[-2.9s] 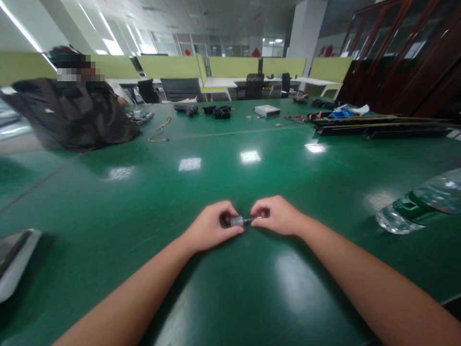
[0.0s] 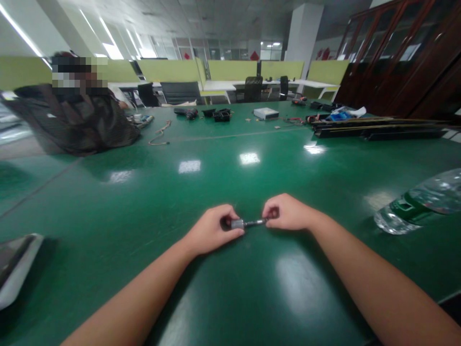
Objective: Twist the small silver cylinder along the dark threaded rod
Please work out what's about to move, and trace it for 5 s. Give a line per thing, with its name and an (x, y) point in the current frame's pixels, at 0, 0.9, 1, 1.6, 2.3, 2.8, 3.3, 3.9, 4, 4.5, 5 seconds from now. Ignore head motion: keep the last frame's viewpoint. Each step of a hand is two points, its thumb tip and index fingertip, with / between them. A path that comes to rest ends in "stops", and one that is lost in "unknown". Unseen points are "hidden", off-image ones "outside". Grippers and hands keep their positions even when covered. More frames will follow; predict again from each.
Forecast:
dark threaded rod: (268, 219) (252, 222) (252, 221) (253, 222) (258, 223) (267, 221) (269, 220) (252, 223) stops
right hand: (268, 225)/(264, 222) (247, 228)/(244, 225) (247, 228)/(244, 225) (249, 229)/(245, 226) (257, 230)/(254, 226) (266, 228)/(263, 224) (267, 229)/(263, 224) (247, 230)/(245, 226) stops

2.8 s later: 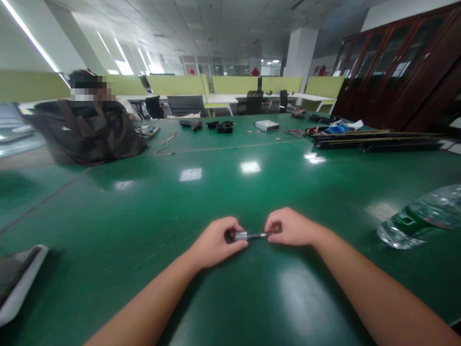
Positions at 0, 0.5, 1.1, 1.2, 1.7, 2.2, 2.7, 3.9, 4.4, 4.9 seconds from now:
dark threaded rod: (271, 233) (273, 231) (257, 235) (257, 236) (257, 235) (258, 235) (259, 235) (271, 232) (258, 234) (258, 235)
right hand: (271, 240)/(267, 236) (271, 241)/(267, 236) (252, 242)/(249, 238) (252, 244)/(249, 239) (254, 241)/(249, 238) (254, 241)/(250, 238) (258, 242)/(254, 239) (268, 240)/(266, 236) (257, 240)/(252, 236) (254, 242)/(249, 237)

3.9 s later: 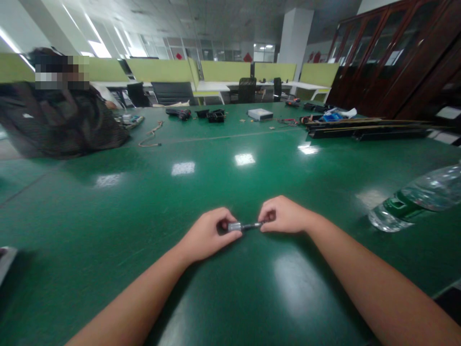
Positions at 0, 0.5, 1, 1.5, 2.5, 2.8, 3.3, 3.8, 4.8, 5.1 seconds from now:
dark threaded rod: (264, 222) (251, 225) (251, 226) (251, 226) (266, 220) (267, 220) (259, 223) (257, 223) (252, 227) (253, 226)
right hand: (261, 230)/(259, 226) (250, 231)/(245, 227) (247, 233)/(242, 228) (248, 233)/(244, 229) (265, 228)/(261, 225) (265, 228)/(262, 225) (258, 230)/(252, 226) (253, 230)/(249, 227) (247, 233)/(244, 230) (248, 232)/(246, 230)

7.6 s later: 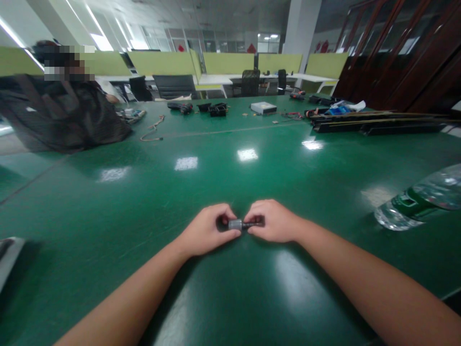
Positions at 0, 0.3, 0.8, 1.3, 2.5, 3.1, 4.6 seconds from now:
dark threaded rod: (253, 224) (255, 224) (256, 223) (269, 217) (254, 221) stops
right hand: (251, 231)/(246, 227) (255, 230)/(249, 228) (254, 231)/(252, 228) (269, 225)/(265, 223) (253, 229)/(247, 223) stops

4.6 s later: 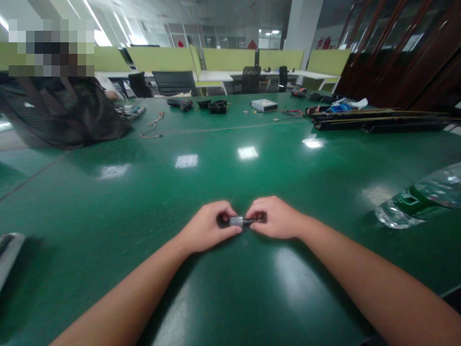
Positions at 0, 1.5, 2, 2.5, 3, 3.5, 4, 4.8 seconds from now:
dark threaded rod: (254, 220) (259, 219) (260, 220) (272, 215) (256, 216) (252, 220) (254, 220) (262, 216)
right hand: (255, 226)/(248, 224) (259, 227)/(256, 223) (260, 227)/(258, 223) (270, 223)/(269, 219) (251, 226)/(251, 218) (248, 229)/(244, 223) (253, 228)/(250, 224) (260, 223)/(258, 220)

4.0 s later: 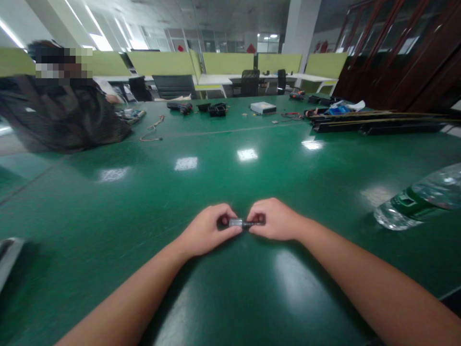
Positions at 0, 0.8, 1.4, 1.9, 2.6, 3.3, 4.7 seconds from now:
dark threaded rod: (254, 223) (261, 219) (271, 210) (261, 217) (253, 224) stops
right hand: (252, 231)/(250, 227) (260, 226)/(258, 223) (268, 219)/(265, 215) (256, 226)/(256, 222) (252, 230)/(244, 224) stops

